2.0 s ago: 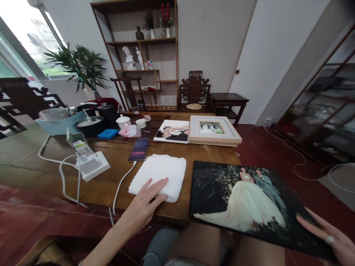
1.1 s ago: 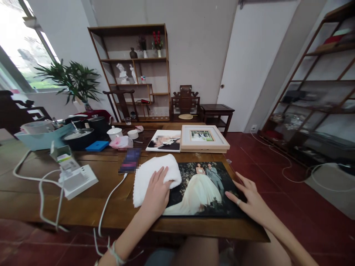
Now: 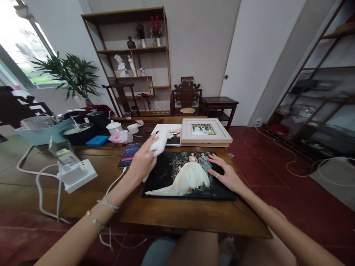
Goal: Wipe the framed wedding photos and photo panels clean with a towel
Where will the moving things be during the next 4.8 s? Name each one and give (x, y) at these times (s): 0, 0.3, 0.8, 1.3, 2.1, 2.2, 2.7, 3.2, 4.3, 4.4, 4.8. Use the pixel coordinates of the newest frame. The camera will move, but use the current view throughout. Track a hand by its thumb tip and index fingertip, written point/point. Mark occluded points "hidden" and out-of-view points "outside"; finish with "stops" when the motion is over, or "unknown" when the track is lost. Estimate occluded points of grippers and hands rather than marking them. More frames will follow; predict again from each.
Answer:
white folded towel: (156, 146) (149, 135) (158, 158) (157, 156) (158, 158) (158, 156) (167, 177) (160, 156) (163, 161) (167, 173) (174, 159)
left hand: (154, 154)/(161, 152) (146, 147)/(154, 135) (166, 168)/(168, 169) (167, 166)/(167, 167) (170, 172)/(170, 169) (168, 168)/(170, 167) (175, 196)/(177, 195) (171, 165)/(174, 164) (172, 176)/(176, 177) (176, 191)/(180, 192) (187, 172)/(190, 170)

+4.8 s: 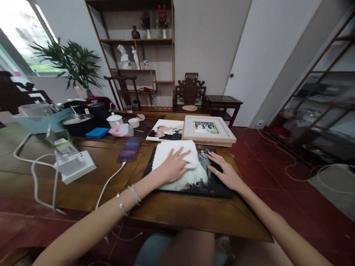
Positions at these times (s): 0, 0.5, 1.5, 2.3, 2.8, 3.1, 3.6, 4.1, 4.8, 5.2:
white folded towel: (175, 155) (186, 185) (181, 173) (161, 184) (158, 151) (165, 188) (163, 150) (156, 192) (160, 162) (155, 176)
left hand: (187, 170)/(191, 167) (201, 209)/(198, 205) (194, 194)/(196, 193) (169, 207)/(173, 208) (168, 164)/(170, 164) (173, 214)/(173, 214) (173, 162)/(173, 163) (161, 220)/(161, 225) (171, 176)/(170, 178) (157, 198)/(163, 199)

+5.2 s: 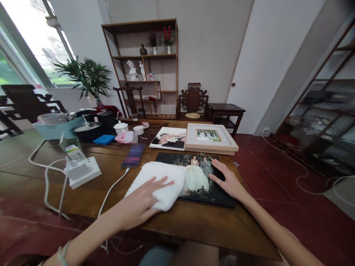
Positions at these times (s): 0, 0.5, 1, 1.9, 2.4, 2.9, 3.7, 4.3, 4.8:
white folded towel: (158, 183) (158, 163) (162, 167) (182, 157) (187, 190) (193, 168) (198, 163) (186, 171) (191, 190)
left hand: (158, 205)/(164, 207) (165, 178)/(166, 180) (172, 183)/(173, 184) (198, 170)/(195, 168) (203, 216)/(200, 213) (210, 181)/(207, 177) (215, 178)/(212, 175) (201, 187)/(200, 185) (207, 213)/(206, 209)
right hand: (210, 175)/(209, 162) (209, 175)/(209, 162) (210, 175)/(209, 162) (209, 175)/(209, 162) (212, 174)/(209, 162) (214, 173)/(208, 162) (224, 164)/(219, 155) (213, 171)/(209, 163) (214, 172)/(209, 163)

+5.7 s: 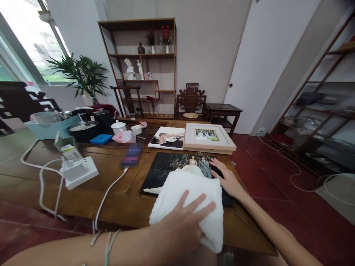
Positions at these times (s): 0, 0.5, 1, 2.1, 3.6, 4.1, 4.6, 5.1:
white folded towel: (189, 205) (180, 160) (183, 181) (168, 159) (156, 194) (156, 169) (155, 177) (161, 160)
left hand: (201, 234)/(201, 229) (191, 175)/(194, 174) (193, 206)/(198, 202) (181, 173)/(179, 175) (160, 218)/(170, 220) (164, 187)/(161, 193) (157, 195)/(156, 201) (168, 173)/(167, 175)

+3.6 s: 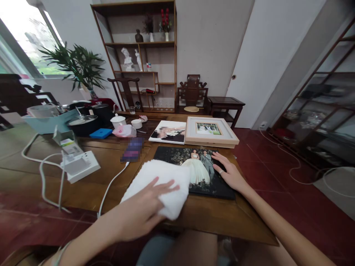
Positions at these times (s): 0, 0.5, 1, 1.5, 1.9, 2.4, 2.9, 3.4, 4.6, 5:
white folded towel: (158, 187) (158, 163) (157, 170) (162, 154) (166, 180) (165, 154) (164, 183) (169, 151) (187, 190) (187, 166)
left hand: (163, 211)/(172, 212) (166, 180)/(164, 186) (159, 188)/(158, 194) (170, 167)/(169, 169) (171, 205)/(171, 204) (171, 166)/(171, 167) (168, 211)/(165, 212) (180, 165)/(181, 163) (202, 216)/(198, 212) (204, 183)/(202, 181)

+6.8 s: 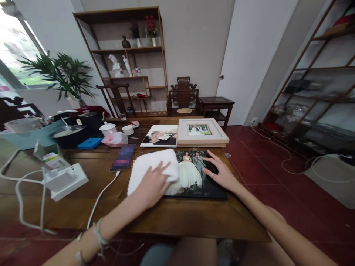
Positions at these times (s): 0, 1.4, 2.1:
white folded towel: (154, 170) (152, 158) (154, 159)
left hand: (171, 183)/(172, 184) (166, 170)/(164, 172) (163, 173)/(161, 176)

